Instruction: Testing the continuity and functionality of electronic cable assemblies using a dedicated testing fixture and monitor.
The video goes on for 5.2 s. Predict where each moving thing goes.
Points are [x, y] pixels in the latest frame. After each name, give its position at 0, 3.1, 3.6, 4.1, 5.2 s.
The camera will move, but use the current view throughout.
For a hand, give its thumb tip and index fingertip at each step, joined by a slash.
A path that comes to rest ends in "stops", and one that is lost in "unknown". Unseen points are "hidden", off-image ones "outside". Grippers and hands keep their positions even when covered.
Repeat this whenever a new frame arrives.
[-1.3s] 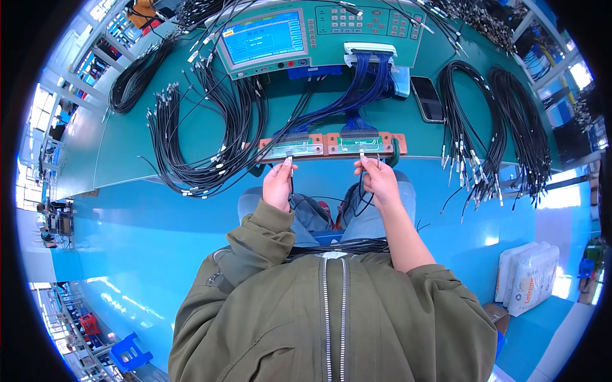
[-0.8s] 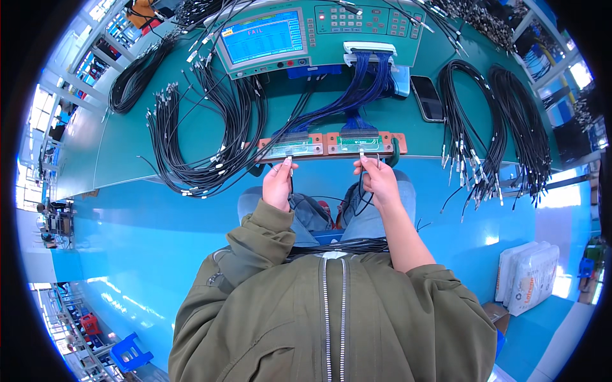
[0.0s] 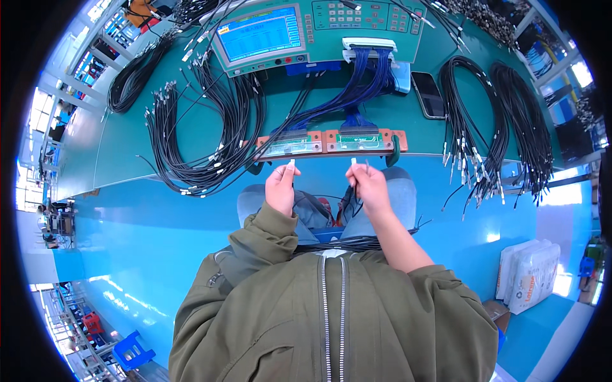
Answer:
black cable with metal connectors: [325, 197] [324, 196] [324, 196] [324, 196] [325, 210]
black cable with metal connectors: [346, 216] [349, 214] [349, 215] [349, 215] [341, 232]
left hand: [290, 164]/[297, 173] [285, 158]/[292, 165] [284, 158]/[292, 165] [283, 157]/[291, 163] [310, 181]/[317, 190]
right hand: [358, 162]/[350, 168] [363, 154]/[354, 161] [362, 153]/[354, 161] [362, 154]/[354, 162] [338, 190]/[334, 194]

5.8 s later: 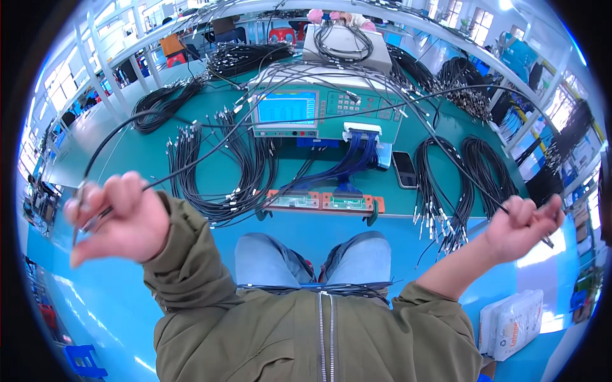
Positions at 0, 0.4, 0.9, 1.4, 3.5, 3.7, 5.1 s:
black cable with metal connectors: [325, 117] [313, 109] [301, 101] [311, 118] [266, 150] hidden [338, 94]
black cable with metal connectors: [335, 69] [320, 172] [301, 104] [302, 102] [273, 270] [299, 229] [347, 228]

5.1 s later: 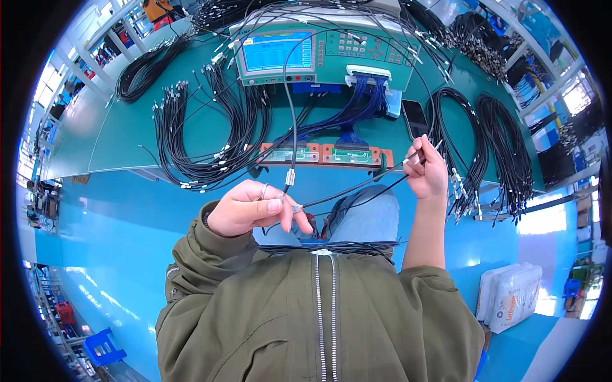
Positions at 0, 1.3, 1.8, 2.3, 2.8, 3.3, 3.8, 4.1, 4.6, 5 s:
black cable with metal connectors: [339, 30] [354, 41] [369, 58] [385, 64] [360, 38] outside outside outside outside hidden
black cable with metal connectors: [352, 190] [377, 218] [366, 229] [361, 218] [363, 205] [331, 174] [335, 176] [342, 178] [346, 187] [345, 176]
left hand: [283, 203]/[280, 227] [297, 245]/[309, 256] [279, 240]/[284, 248] [280, 236]/[274, 234] [275, 226]/[274, 225] [197, 14]/outside outside unknown
right hand: [427, 137]/[420, 146] [450, 151]/[441, 160] [471, 176]/[457, 185] [475, 176]/[457, 180] [470, 169]/[452, 174] [453, 182]/[426, 175] [438, 193]/[430, 186] [436, 195]/[428, 189] [443, 203]/[427, 197] [489, 191]/[483, 173]

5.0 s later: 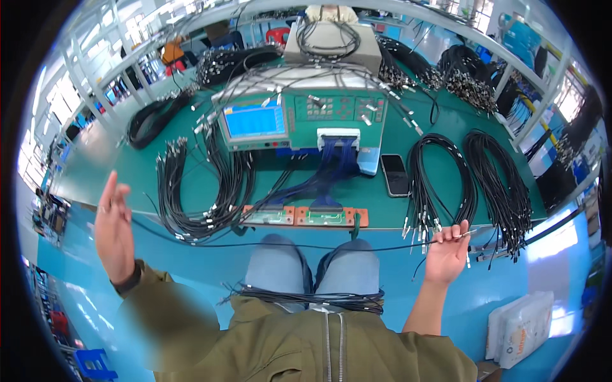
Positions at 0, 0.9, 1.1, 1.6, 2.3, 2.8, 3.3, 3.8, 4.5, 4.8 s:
black cable with metal connectors: [282, 244] [286, 243] [286, 242] [283, 239] [283, 239] [282, 239] [280, 241] [277, 242] [235, 276] [235, 276]
black cable with metal connectors: hidden hidden hidden hidden hidden hidden hidden hidden [251, 213] [241, 251]
left hand: [111, 208]/[114, 175] [276, 232]/[282, 238] [277, 230]/[282, 237] [270, 230]/[276, 237] unknown
right hand: [468, 236]/[459, 219] [333, 235]/[326, 239] stops

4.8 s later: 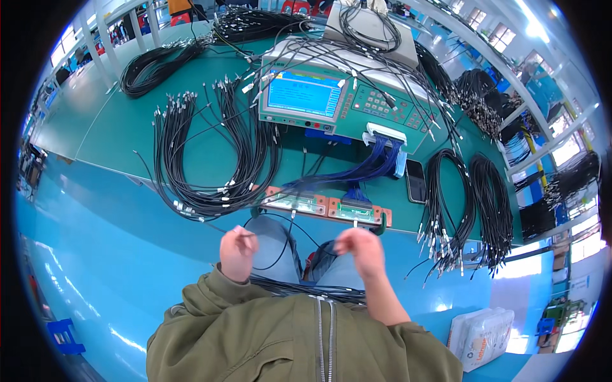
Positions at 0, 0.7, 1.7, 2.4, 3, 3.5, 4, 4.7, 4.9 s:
black cable with metal connectors: [270, 266] [270, 266] [270, 266] [270, 266] [270, 266] [304, 235] [301, 243] [310, 245] [307, 241]
black cable with metal connectors: [263, 239] [318, 238] [334, 298] [363, 304] [349, 285] [345, 278] [345, 276] [351, 277] [351, 276]
left hand: [233, 228]/[247, 238] [184, 196]/[185, 196] [162, 233]/[167, 231] [221, 246]/[221, 248] [257, 216]/[265, 220] [278, 212]/[285, 219] [289, 211]/[295, 219] [293, 216]/[300, 225] [289, 216]/[295, 225]
right hand: [353, 233]/[340, 237] [503, 251]/[502, 248] [508, 303]/[510, 299] [502, 302]/[504, 296] [372, 240]/[363, 238] [357, 230]/[348, 232] [351, 234]/[341, 238] [353, 227]/[344, 233] [353, 227]/[344, 232]

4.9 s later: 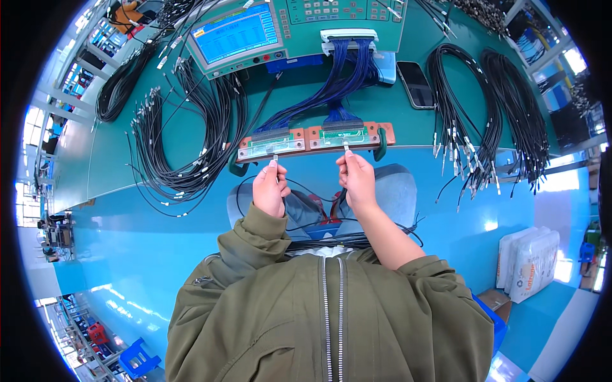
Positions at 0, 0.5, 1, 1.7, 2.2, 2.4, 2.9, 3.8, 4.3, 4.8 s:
black cable with metal connectors: [298, 185] [303, 173] [308, 180] [305, 247] hidden hidden hidden hidden hidden hidden
black cable with metal connectors: [339, 219] [340, 221] [331, 224] [313, 257] stops
black cable with metal connectors: hidden hidden hidden [218, 184] [214, 175] [215, 173] [220, 173] [284, 250] [324, 252] [329, 240]
left hand: [272, 164]/[282, 170] [271, 162]/[280, 169] [265, 167]/[273, 170] [169, 195]/[182, 202] [162, 174]/[178, 184] [179, 183]/[194, 195] [187, 182]/[203, 185] [157, 241]/[156, 240] [163, 260]/[165, 258] [169, 225]/[173, 220]
right hand: [349, 154]/[339, 164] [350, 152]/[339, 162] [420, 167]/[412, 163] [493, 201]/[489, 198] [284, 195]/[275, 211] [223, 169]/[220, 192] [240, 188]/[237, 201] [526, 193]/[522, 195] [513, 204]/[511, 199] [514, 188]/[509, 182]

